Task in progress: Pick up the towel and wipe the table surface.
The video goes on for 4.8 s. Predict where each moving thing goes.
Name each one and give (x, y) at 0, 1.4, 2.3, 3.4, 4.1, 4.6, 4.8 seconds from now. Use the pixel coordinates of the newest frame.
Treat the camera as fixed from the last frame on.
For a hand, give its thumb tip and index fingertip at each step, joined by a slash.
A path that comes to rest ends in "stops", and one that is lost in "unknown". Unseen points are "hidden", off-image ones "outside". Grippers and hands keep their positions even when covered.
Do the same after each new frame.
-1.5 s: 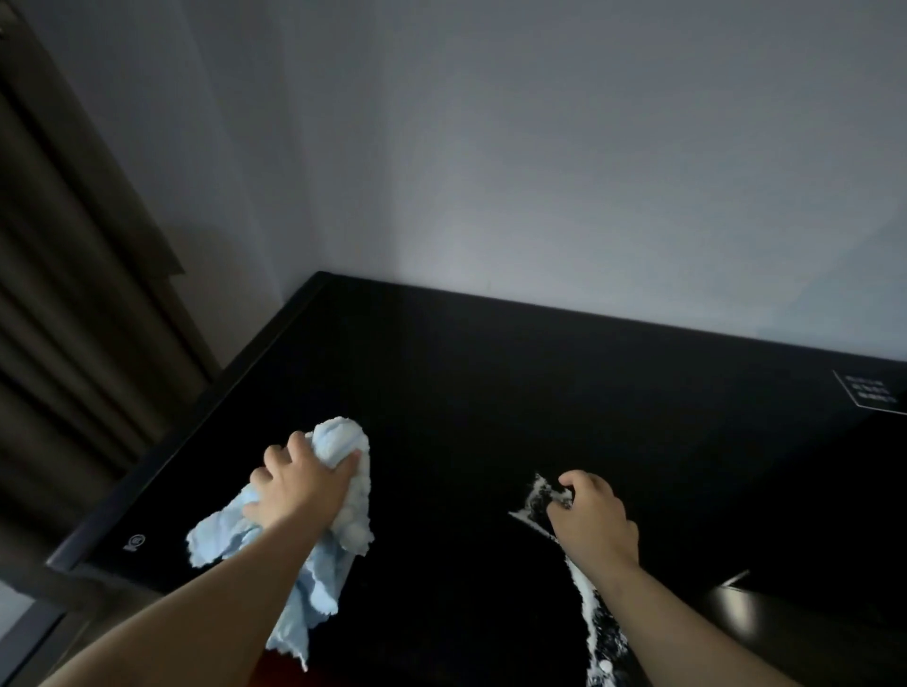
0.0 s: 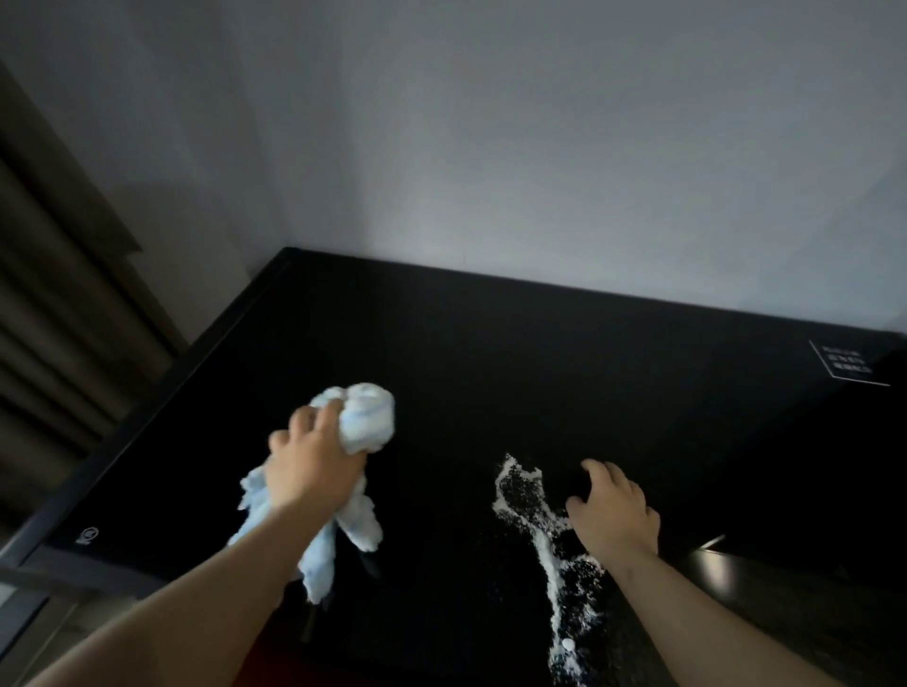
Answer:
light blue towel: (329, 475) (396, 491) (472, 538) (271, 457) (421, 457) (466, 466) (495, 504)
white powder pile: (553, 559) (553, 559) (553, 559) (553, 559) (553, 559) (553, 559) (565, 613)
left hand: (356, 442)/(337, 395) (426, 454)/(411, 416) (486, 489)/(476, 470) (290, 407)/(254, 393) (470, 445)/(469, 403) (514, 452)/(507, 402) (548, 509)/(551, 450)
right hand: (570, 490)/(581, 453) (573, 498)/(577, 457) (617, 544)/(618, 500) (563, 471)/(564, 436) (573, 474)/(568, 449) (611, 519)/(605, 481) (630, 540)/(616, 500)

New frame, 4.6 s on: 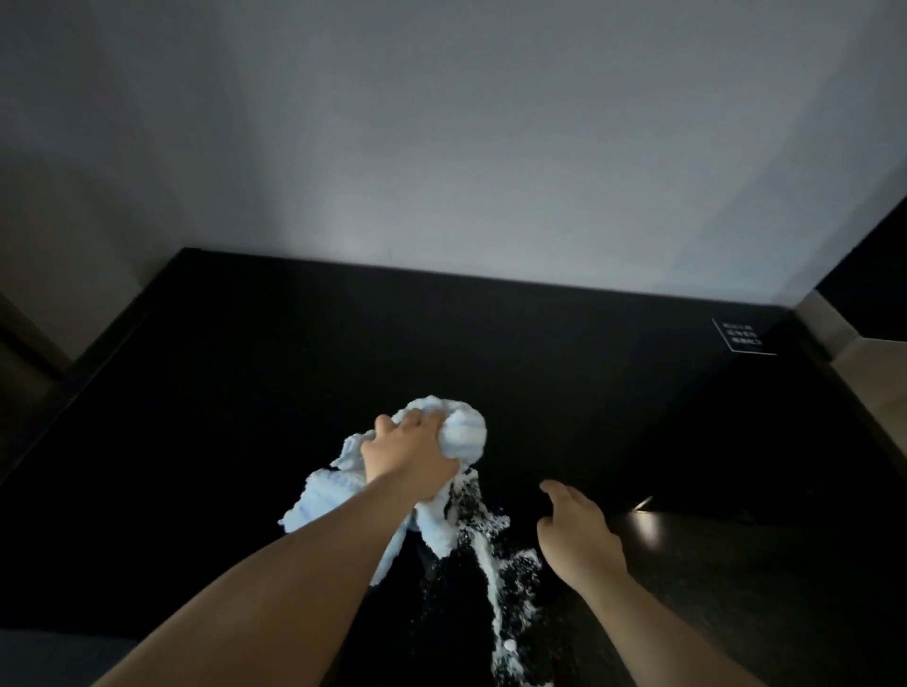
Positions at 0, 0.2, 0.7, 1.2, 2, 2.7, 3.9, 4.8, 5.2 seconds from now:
light blue towel: (400, 475) (431, 511) (462, 598) (404, 634) (374, 640) (421, 598) (475, 580) (583, 660) outside
white powder pile: (492, 569) (507, 610) (527, 684) outside outside outside (584, 685) outside hidden
left hand: (448, 454)/(439, 403) (484, 509)/(484, 448) (520, 601)/(508, 544) (422, 600)/(380, 539) (392, 606)/(339, 568) (449, 547)/(414, 500) (520, 559)/(506, 506) (626, 629)/(595, 569) outside/(690, 627)
right hand: (544, 511)/(538, 473) (563, 529)/(549, 489) (593, 580)/(572, 536) (629, 633)/(602, 579) (653, 633)/(629, 583) (621, 605)/(607, 547) (648, 617)/(627, 561) outside/(762, 623) outside/(811, 654)

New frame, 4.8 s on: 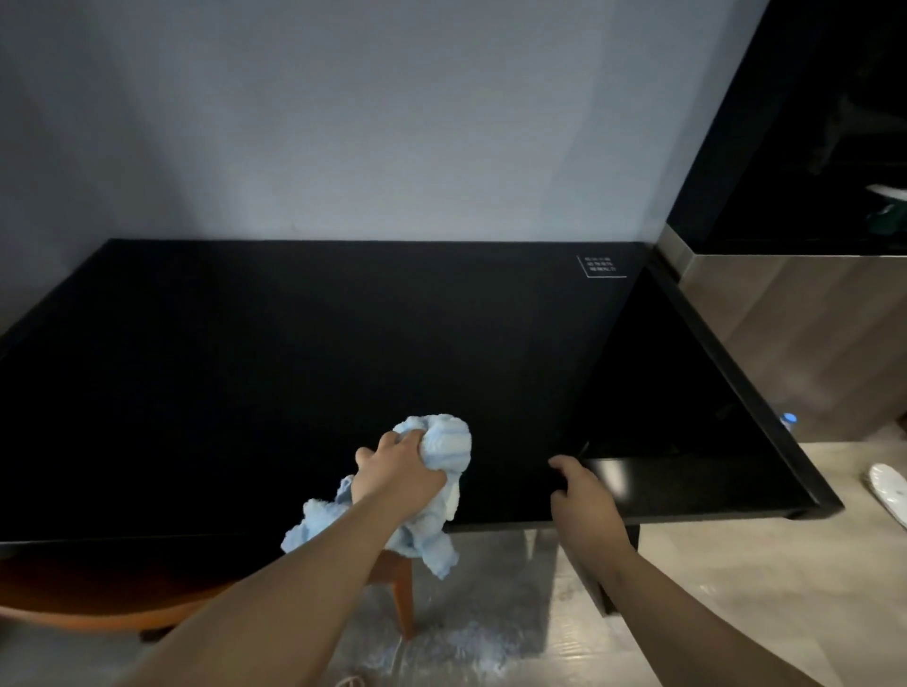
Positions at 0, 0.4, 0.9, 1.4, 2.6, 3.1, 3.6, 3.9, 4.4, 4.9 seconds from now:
light blue towel: (408, 492) (467, 526) (485, 592) (460, 484) (539, 574) (549, 577) (604, 489) (748, 415) (715, 382) (698, 352)
left hand: (437, 462)/(426, 431) (506, 506)/(497, 463) (532, 602)/(542, 536) (483, 464)/(470, 418) (573, 542)/(539, 521) (557, 528)/(556, 507) (588, 413)/(601, 435) (586, 409)/(555, 386) (524, 388)/(512, 357) (489, 369)/(468, 352)
right hand: (558, 489)/(551, 452) (590, 503)/(582, 465) (591, 588)/(580, 551) (617, 561)/(603, 523) (615, 557)/(599, 515) (577, 558)/(558, 556) (596, 449)/(596, 430) (727, 415)/(747, 375) (699, 373)/(715, 343) (686, 340)/(691, 326)

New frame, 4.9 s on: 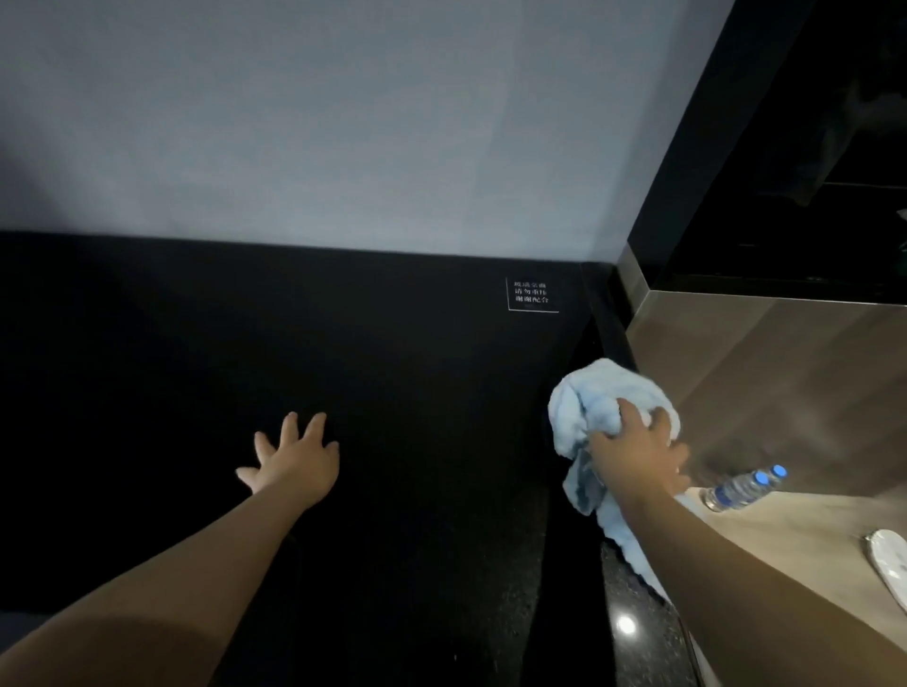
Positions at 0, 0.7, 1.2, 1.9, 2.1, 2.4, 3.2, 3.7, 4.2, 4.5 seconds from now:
light blue towel: (612, 439) (519, 377) (492, 340) (411, 420) (514, 303) (505, 300) (405, 443) (361, 617) outside (435, 580)
left hand: (332, 440)/(318, 409) (327, 414)/(326, 391) (330, 425)/(328, 385) (323, 398)/(308, 365) (327, 393)/(305, 363) (320, 390)/(303, 364) (305, 406)/(309, 377) (280, 499)/(299, 465) (215, 653)/(252, 597) (201, 644)/(226, 582)
right hand: (597, 423)/(612, 400) (476, 375)/(513, 354) (454, 340)/(461, 312) (393, 422)/(383, 388) (496, 289)/(514, 272) (478, 296)/(488, 283) (387, 448)/(376, 419) (320, 641)/(314, 583) outside/(270, 676) (401, 587)/(441, 532)

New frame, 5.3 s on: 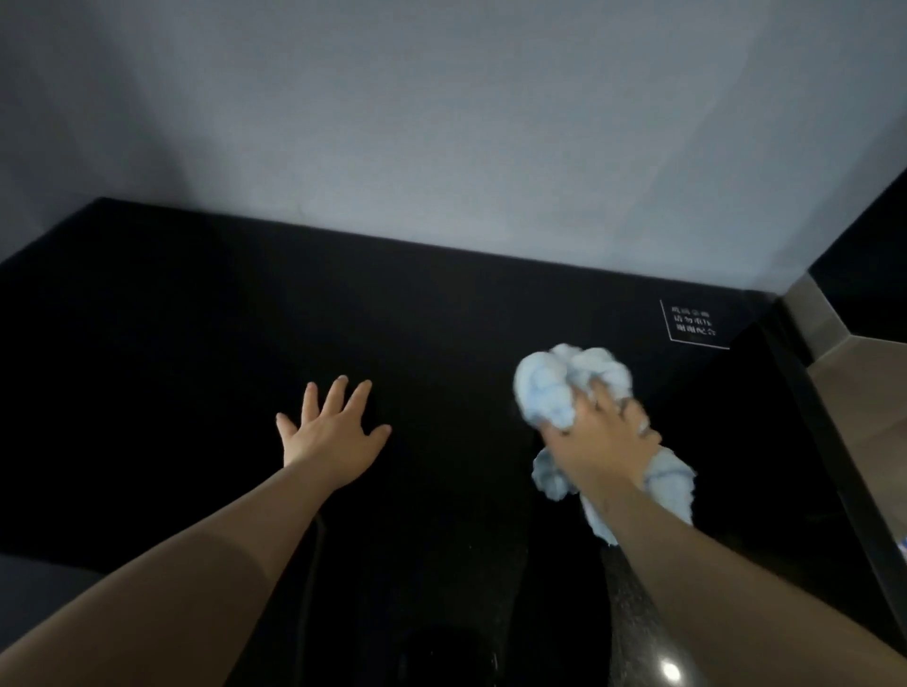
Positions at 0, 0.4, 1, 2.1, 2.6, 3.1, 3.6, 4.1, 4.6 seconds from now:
light blue towel: (588, 428) (560, 362) (463, 346) (430, 309) (437, 357) (427, 426) (418, 556) outside outside
left hand: (388, 422)/(365, 372) (389, 403)/(347, 343) (348, 372)/(342, 337) (340, 375)/(318, 329) (311, 410)/(315, 361) (298, 470)/(323, 421) (304, 546)/(311, 496) (246, 637)/(270, 570) outside/(166, 638)
right hand: (535, 418)/(554, 387) (536, 361)/(557, 330) (444, 337)/(457, 320) (404, 310)/(397, 300) (415, 352)/(399, 318) (410, 423)/(395, 400) (403, 566)/(377, 542) outside/(358, 666) outside

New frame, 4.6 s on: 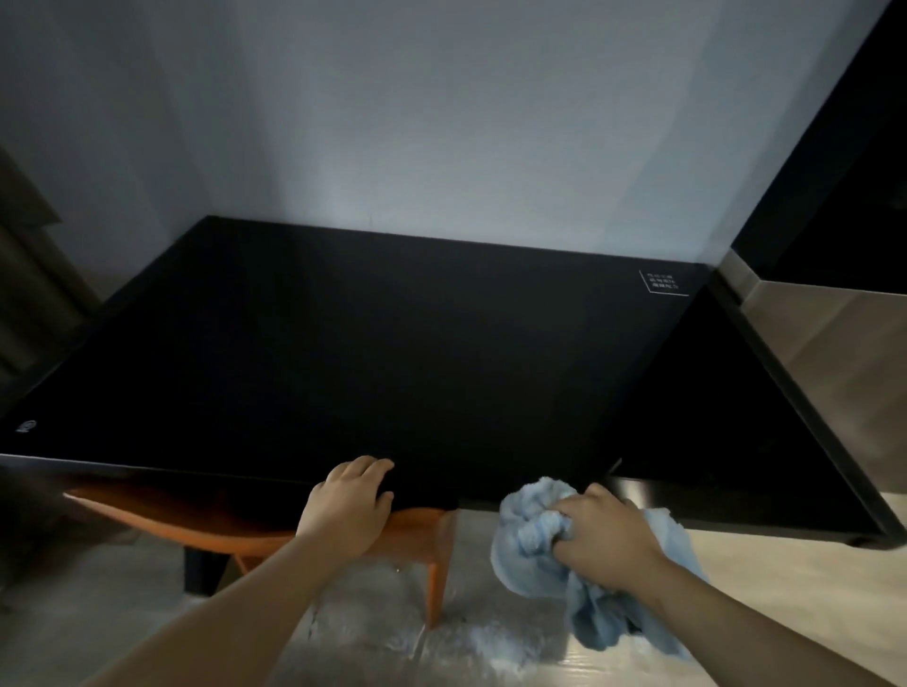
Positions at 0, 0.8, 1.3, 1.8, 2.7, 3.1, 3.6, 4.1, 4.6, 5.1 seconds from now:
light blue towel: (574, 559) (402, 438) (272, 442) (201, 429) (158, 409) (156, 336) (231, 350) (134, 403) (65, 376) (242, 349)
left hand: (392, 478)/(392, 444) (283, 461)/(279, 420) (165, 419)/(182, 385) (104, 407)/(111, 381) (61, 395)/(70, 367) (40, 392)/(36, 360) (52, 379)/(60, 349) (30, 400)/(41, 362) (4, 408)/outside (80, 387)/(87, 352)
right hand: (551, 533)/(551, 525) (386, 431)/(390, 411) (246, 439)/(250, 407) (158, 442)/(168, 391) (127, 429)/(123, 385) (140, 343)/(148, 312) (221, 328)/(243, 326) (105, 452)/(117, 408) (50, 385)/(63, 360) (229, 345)/(244, 325)

